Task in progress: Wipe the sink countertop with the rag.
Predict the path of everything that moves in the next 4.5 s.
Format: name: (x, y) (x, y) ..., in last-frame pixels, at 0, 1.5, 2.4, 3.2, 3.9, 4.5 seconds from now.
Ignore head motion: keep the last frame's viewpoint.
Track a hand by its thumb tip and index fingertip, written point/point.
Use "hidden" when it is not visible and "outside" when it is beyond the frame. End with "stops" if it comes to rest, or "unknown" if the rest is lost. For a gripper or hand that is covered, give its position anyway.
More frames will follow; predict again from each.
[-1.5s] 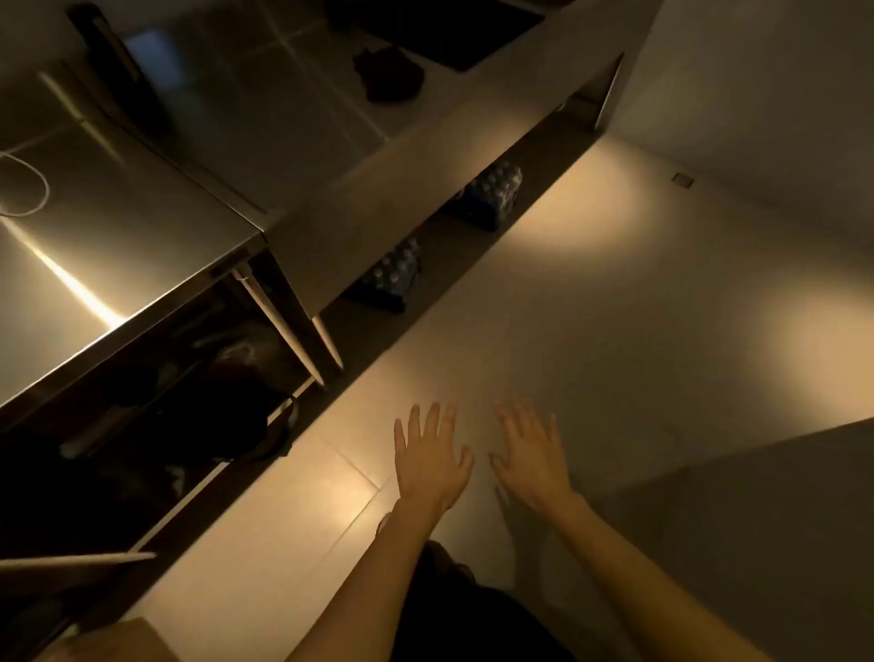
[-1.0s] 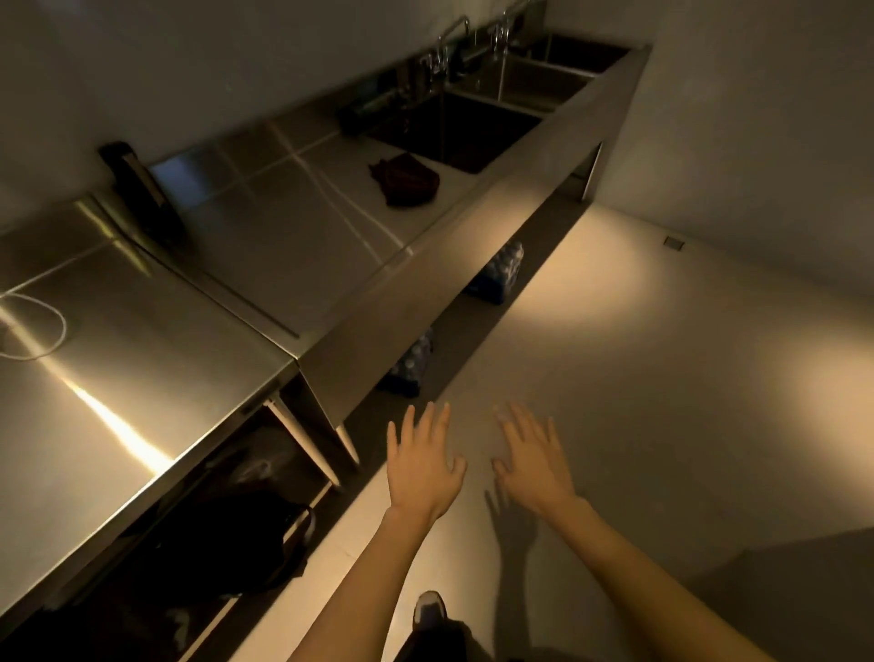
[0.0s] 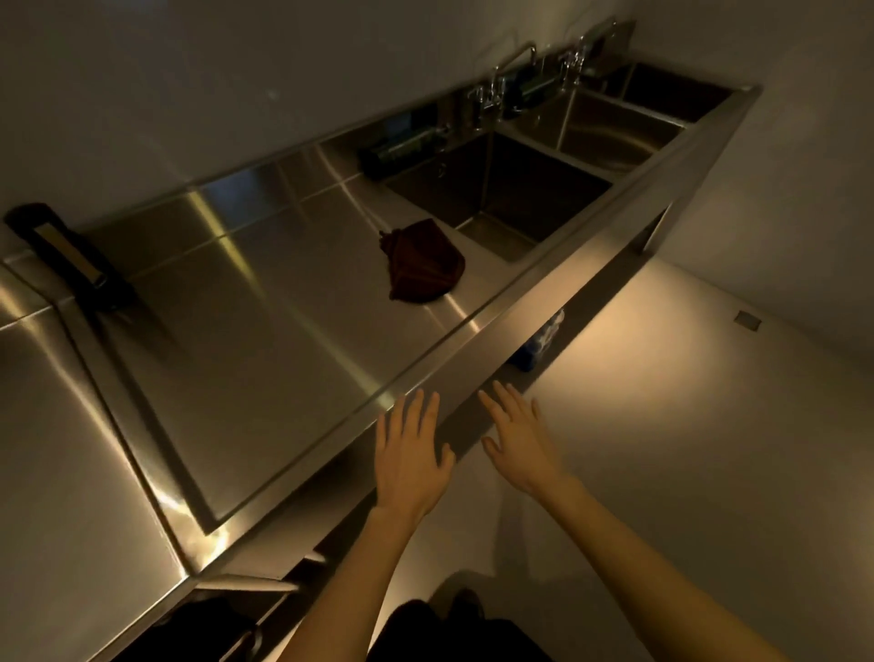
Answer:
dark red rag: (423, 261) (447, 288) (537, 273) (586, 228) (603, 217) (619, 207)
left hand: (449, 439)/(431, 387) (398, 330)/(382, 304) (499, 349)/(480, 318) (544, 274)/(515, 271) (561, 261)/(534, 255) (582, 242)/(552, 232)
right hand: (480, 434)/(481, 384) (439, 308)/(444, 297) (515, 273)/(522, 260) (562, 232)/(565, 228) (581, 214)/(585, 210) (602, 210)/(604, 204)

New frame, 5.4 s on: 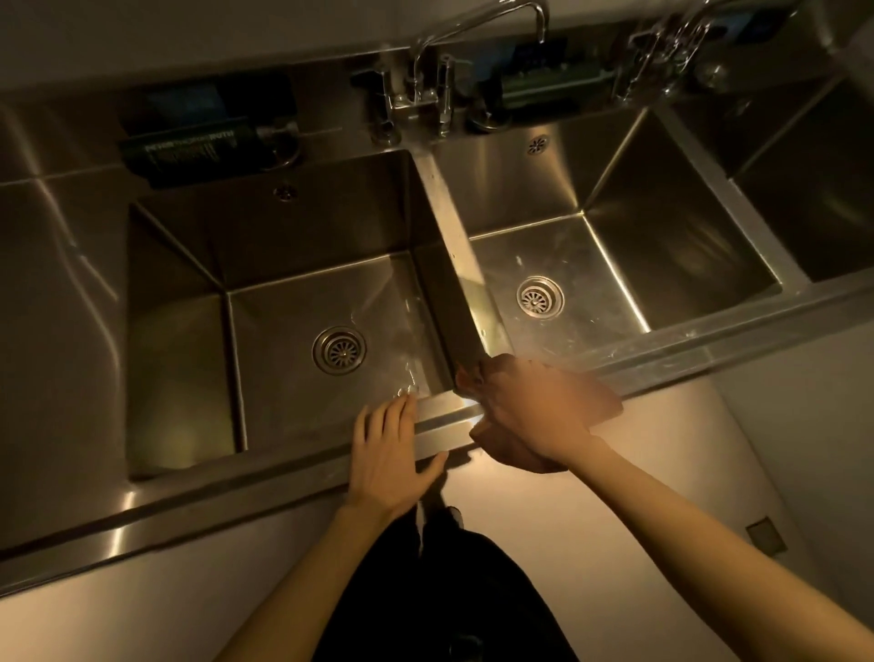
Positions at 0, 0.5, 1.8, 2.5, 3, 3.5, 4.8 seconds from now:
dark red rag: (537, 414) (466, 333) (429, 216) (415, 173) (416, 178) (466, 318) (344, 437)
left hand: (445, 449)/(410, 400) (467, 439)/(436, 397) (501, 346)/(455, 337) (508, 317)/(461, 297) (496, 331)/(444, 323) (389, 414)/(376, 416) (262, 501)/(239, 471)
right hand: (489, 404)/(494, 381) (440, 355)/(452, 306) (418, 228)/(422, 195) (402, 196)/(402, 152) (409, 211)/(404, 164) (466, 350)/(464, 310) (327, 468)/(345, 426)

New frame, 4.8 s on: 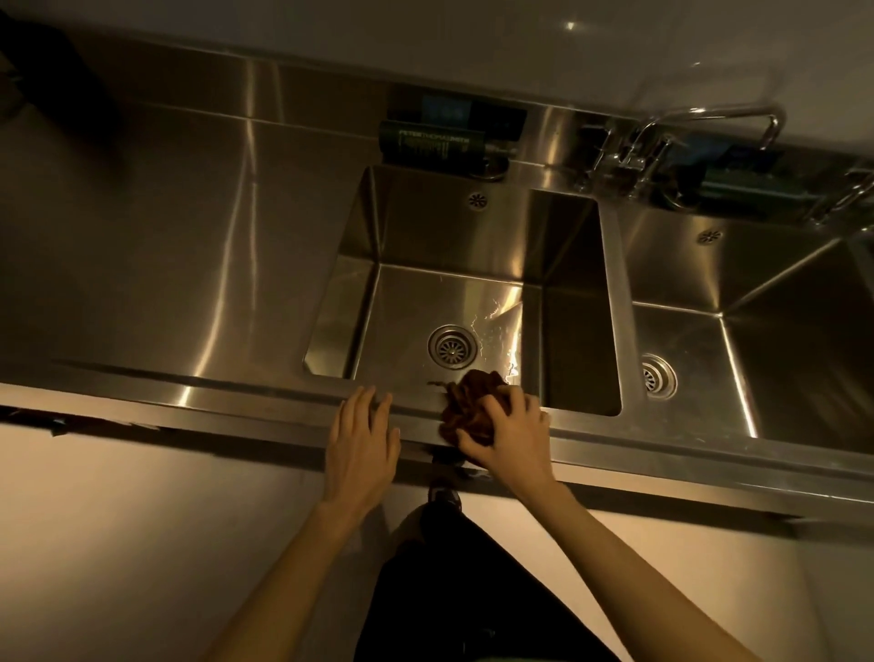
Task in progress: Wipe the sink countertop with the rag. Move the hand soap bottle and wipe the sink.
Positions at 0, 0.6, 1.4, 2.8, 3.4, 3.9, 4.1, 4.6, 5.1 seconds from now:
dark red rag: (478, 411) (547, 294) (545, 164) (417, 152) (426, 177) (505, 183) (536, 188) stops
green pump soap bottle: (437, 145) (437, 145) (435, 141) (358, 82) (377, 85) stops
left hand: (392, 434)/(383, 401) (461, 330)/(455, 287) (448, 158)/(459, 112) (375, 89)/(348, 61) (377, 104)/(334, 72) (465, 150)/(470, 148) (483, 149)/(485, 146) (492, 161)/(494, 156) (486, 184)/(490, 168)
right hand: (458, 429)/(479, 402) (531, 306)/(548, 282) (533, 172)/(544, 153) (405, 148)/(420, 132) (414, 185)/(424, 165) (491, 193)/(500, 169) (524, 196)/(532, 175) (532, 194)/(539, 175) (532, 199)/(539, 178)

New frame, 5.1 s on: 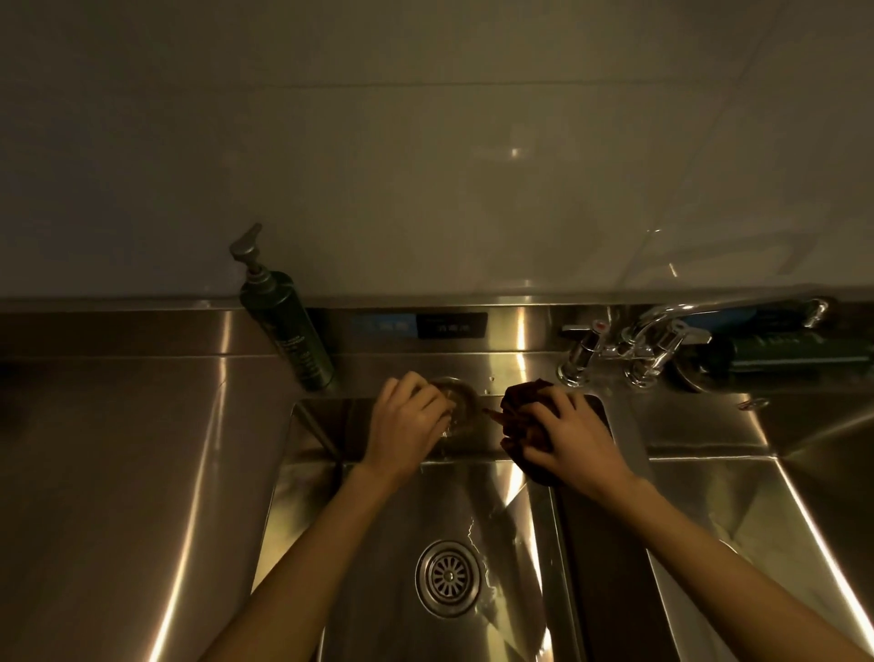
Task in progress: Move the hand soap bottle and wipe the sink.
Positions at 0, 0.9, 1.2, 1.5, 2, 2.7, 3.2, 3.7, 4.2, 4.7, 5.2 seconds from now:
dark red rag: (529, 424) (509, 415) (499, 381) (429, 375) (502, 377) (539, 389) (612, 452) (611, 454) (590, 469) (401, 513) (324, 469)
round metal drain stopper: (449, 405) (415, 441) (385, 453) (355, 479) (360, 459) (392, 420) (462, 373) (456, 374) stops
left hand: (450, 432)/(452, 416) (414, 463)/(408, 448) (393, 448)/(386, 438) (364, 499)/(359, 476) (364, 475)/(361, 458) (394, 418)/(394, 408) (466, 368)/(461, 359) (457, 368)/(455, 359) (352, 471)/(361, 446) (250, 596)/(251, 537) (243, 591)/(255, 531)
right hand: (517, 445)/(520, 403) (500, 435)/(500, 394) (487, 383)/(501, 358) (403, 380)/(421, 359) (483, 390)/(496, 366) (526, 415)/(531, 386) (598, 477)/(594, 444) (595, 494)/(592, 457) (591, 514)/(580, 471) (390, 526)/(386, 494) (318, 472)/(328, 463)

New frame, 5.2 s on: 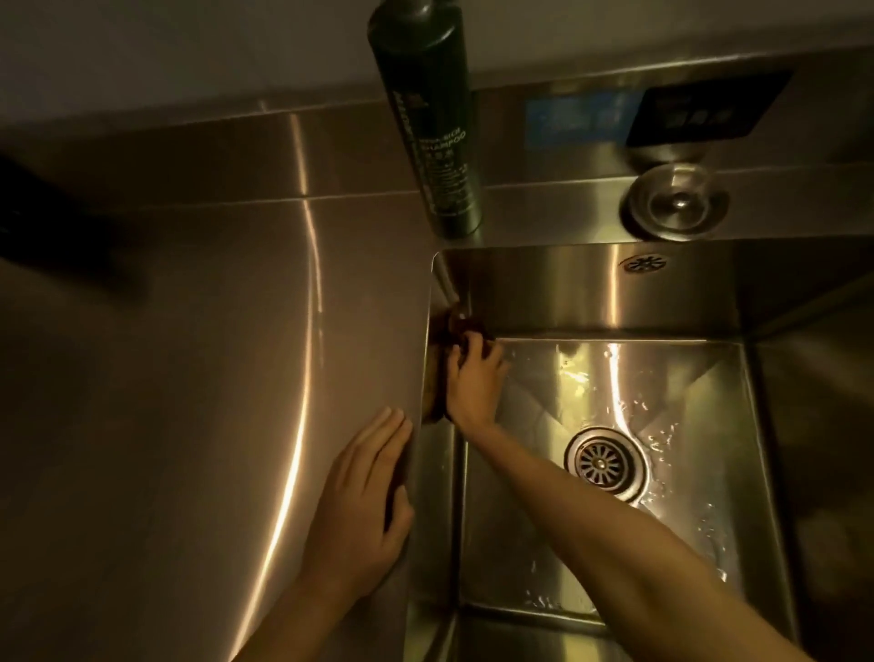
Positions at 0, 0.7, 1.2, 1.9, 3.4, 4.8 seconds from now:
dark red rag: (462, 344) (464, 334) (452, 428) (442, 612) outside (673, 652)
left hand: (407, 482)/(409, 414) (404, 481)/(408, 416) (396, 478)/(408, 416) (401, 470)/(405, 417) outside outside
right hand: (456, 347)/(464, 336) (463, 333)/(467, 319) (443, 430)/(438, 397) (423, 565)/(430, 528) outside outside/(649, 634)

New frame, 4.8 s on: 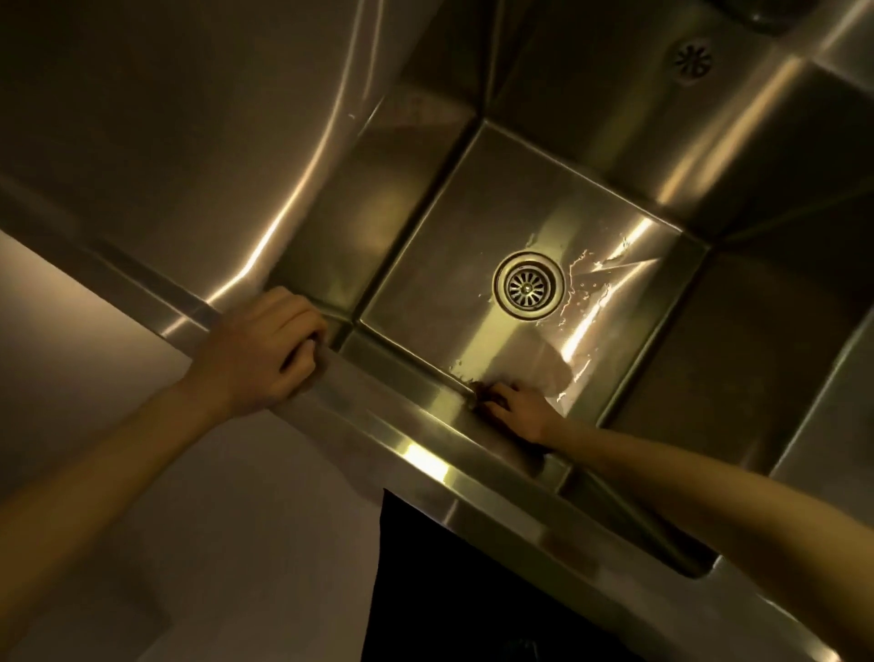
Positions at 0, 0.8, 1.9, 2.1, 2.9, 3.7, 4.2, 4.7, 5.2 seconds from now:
dark red rag: (494, 405) (522, 419) (616, 349) (594, 376) (553, 381) (542, 364) (691, 459) (698, 399) (629, 383)
left hand: (315, 335)/(314, 340) (418, 401)/(409, 402) (568, 333)/(601, 216) (546, 382)/(608, 240) (527, 365)/(573, 335) (500, 370)/(545, 380) (623, 432)/(696, 456) (653, 395)/(725, 389) (629, 383)/(672, 356)
right hand: (487, 405)/(486, 394) (504, 420)/(497, 405) (590, 303)/(630, 275) (584, 319)/(643, 297) (556, 342)/(598, 340) (555, 468)/(541, 459) (551, 473)/(538, 461) (599, 471)/(588, 483) (678, 433)/(697, 461)

